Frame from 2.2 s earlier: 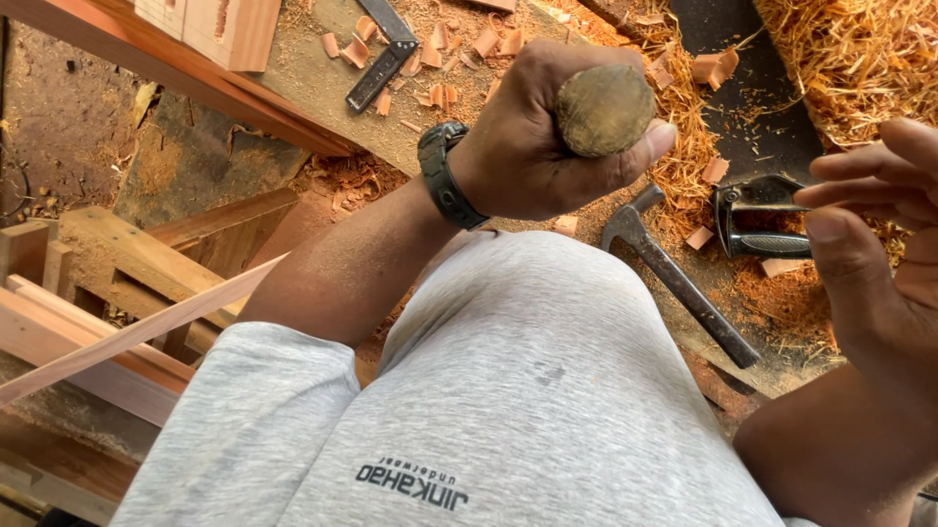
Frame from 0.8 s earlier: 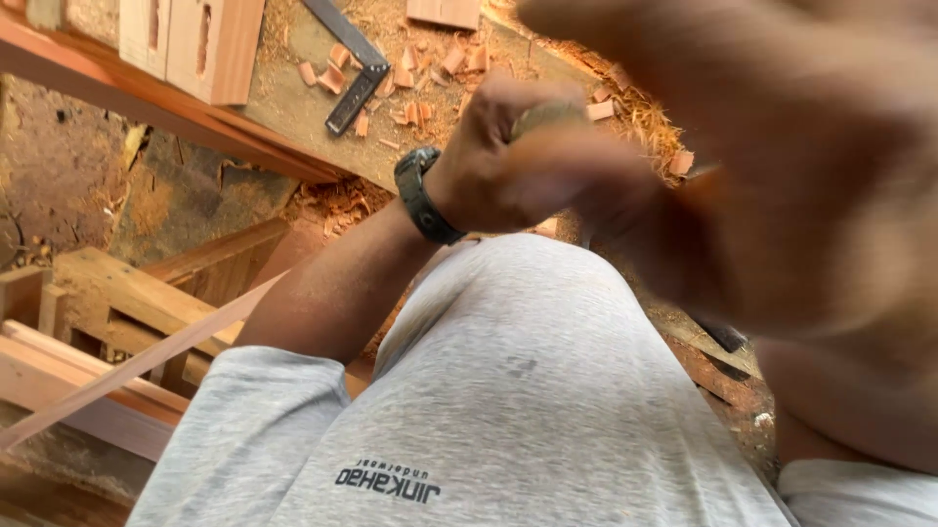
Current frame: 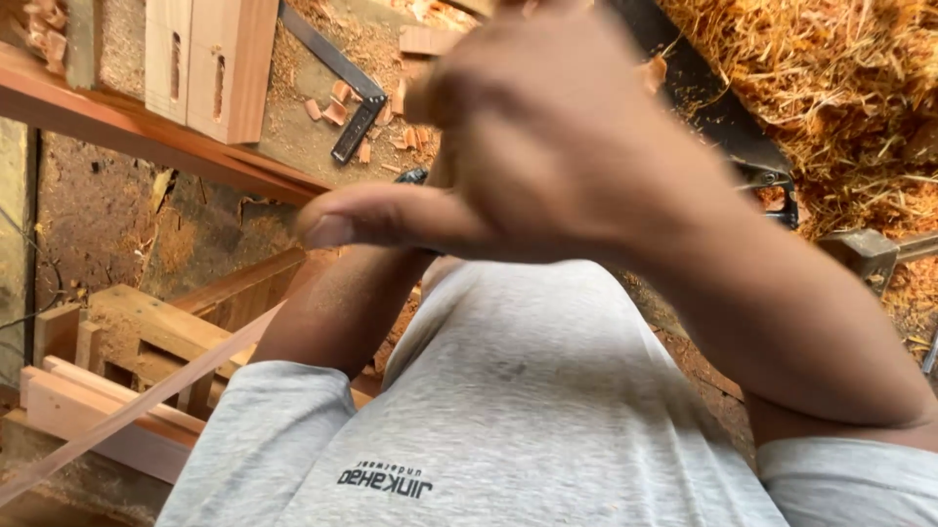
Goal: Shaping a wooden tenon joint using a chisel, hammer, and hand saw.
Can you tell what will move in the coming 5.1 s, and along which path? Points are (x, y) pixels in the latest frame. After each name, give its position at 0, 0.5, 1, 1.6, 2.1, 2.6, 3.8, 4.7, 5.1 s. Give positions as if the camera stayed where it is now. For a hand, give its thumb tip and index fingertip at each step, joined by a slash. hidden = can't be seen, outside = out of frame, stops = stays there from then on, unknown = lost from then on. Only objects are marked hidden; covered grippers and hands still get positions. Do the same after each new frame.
wide chisel with wooden handle: (456, 177) (415, 205) (618, 145) (599, 183) (503, 141) (491, 190) (454, 169) (480, 199) (606, 197)
claw hammer: (639, 264) (639, 264) (639, 264) (639, 264) (639, 264) (674, 239) (654, 253) (652, 268) (625, 253)
long wooden plank with tenon: (223, 353) (223, 353) (235, 348) (290, 323) (273, 335) stops
left hand: (559, 161)/(529, 176) (504, 199)/(505, 162) (403, 281)/(393, 226) (429, 273)/(388, 200) (571, 145)/(559, 149) (553, 174)/(526, 202) (516, 137)/(508, 161) (521, 177)/(524, 163) (620, 276)/(652, 239)
right hand: (336, 239)/(489, 172) (613, 23)/(532, 103) (611, 187)/(602, 174) (628, 250)/(618, 179) (626, 250)/(652, 199) (661, 266)/(663, 221) (640, 257)/(627, 200) (632, 269)/(632, 226) (638, 235)/(617, 200)

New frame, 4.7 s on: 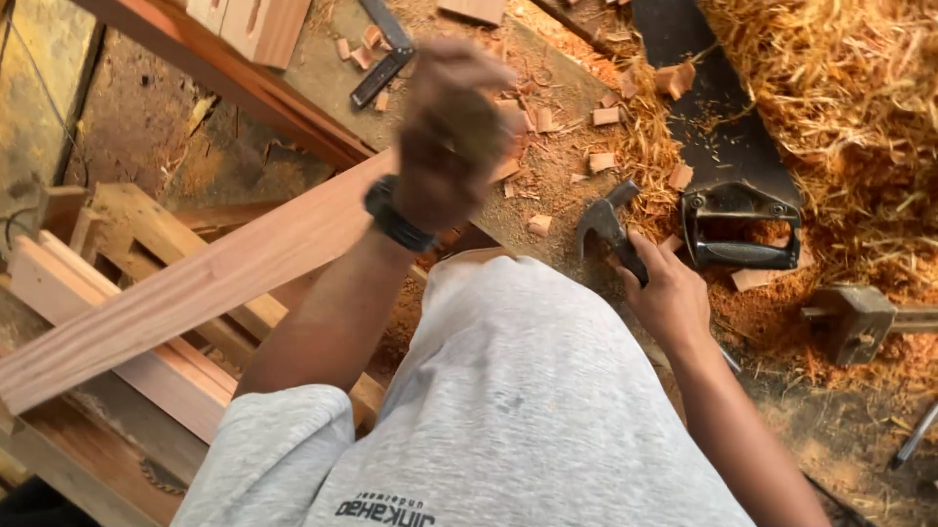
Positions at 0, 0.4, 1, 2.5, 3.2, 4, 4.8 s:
wide chisel with wooden handle: (466, 126) (609, 185) (572, 203) (517, 157) (535, 191) (523, 171) (526, 174)
claw hammer: (639, 268) (616, 244) (568, 195) stops
long wooden plank with tenon: (242, 266) (242, 266) (294, 220) (312, 216) stops
left hand: (513, 115)/(515, 94) (606, 271)/(642, 229) (413, 191)/(411, 97) (414, 196)/(412, 88) stops
right hand: (623, 272)/(633, 229) (633, 230)/(622, 194) (574, 238)/(575, 185) (516, 180)/(509, 145) (533, 218)/(527, 179) (524, 200)/(517, 165) (524, 197)/(518, 165)

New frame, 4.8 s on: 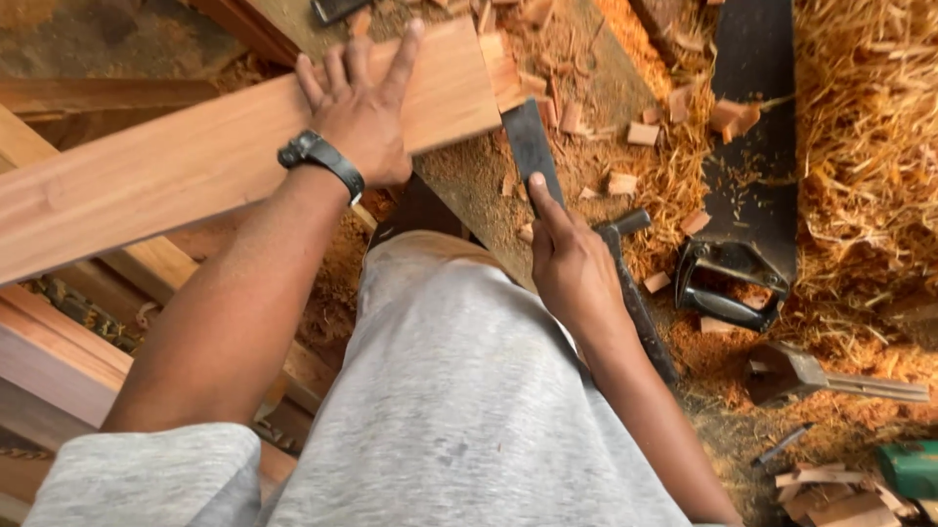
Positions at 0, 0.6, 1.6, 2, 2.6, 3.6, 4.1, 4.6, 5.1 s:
wide chisel with wooden handle: (545, 196) (538, 175) (541, 200) (538, 178) (535, 171) (534, 167) (529, 152) (526, 143) (594, 168)
long wooden plank with tenon: (234, 152) (228, 156) (223, 160) (218, 156) (207, 164) (197, 175) (186, 173) (189, 167) (206, 169)
right hand: (540, 227)/(535, 178) (536, 208)/(530, 161) (533, 223)/(530, 177) (531, 211)/(528, 164) (528, 198)/(523, 150) (522, 176)/(515, 127) (520, 172)/(515, 127) (518, 168)/(515, 123) (582, 200)/(597, 141)

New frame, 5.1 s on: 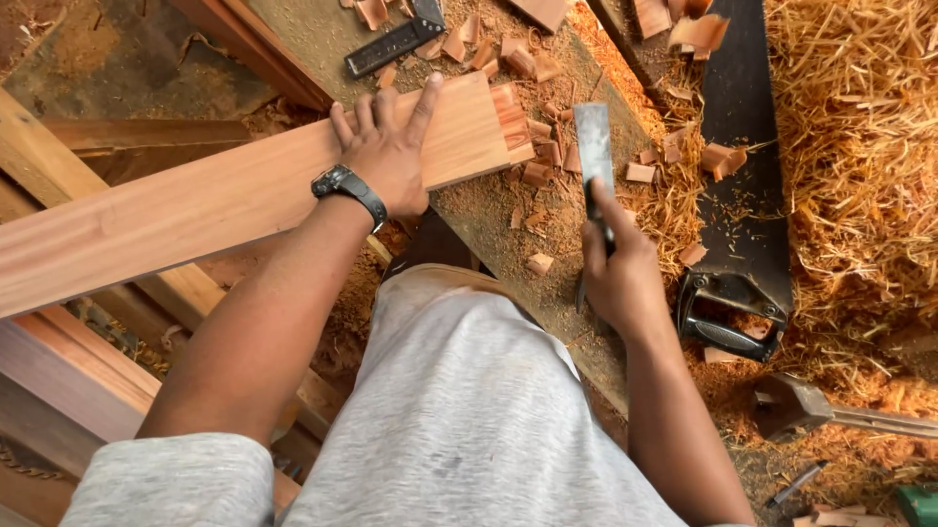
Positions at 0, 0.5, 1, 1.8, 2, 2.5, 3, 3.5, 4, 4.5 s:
wide chisel with wooden handle: (599, 198) (555, 241) (550, 240) (549, 232) (546, 219) (548, 230) (548, 224) (542, 205) (542, 200) (545, 210)
long wooden plank with tenon: (246, 195) (268, 186) (273, 183) (272, 183) (270, 186) (268, 186) (271, 186) (268, 183) (267, 186) (261, 190)
right hand: (589, 226)/(603, 173) (545, 273)/(549, 225) (541, 276)/(545, 228) (538, 266)/(541, 220) (539, 250)/(540, 204) (544, 257)/(542, 211) (544, 255)/(542, 209) (538, 239)/(536, 193) stops

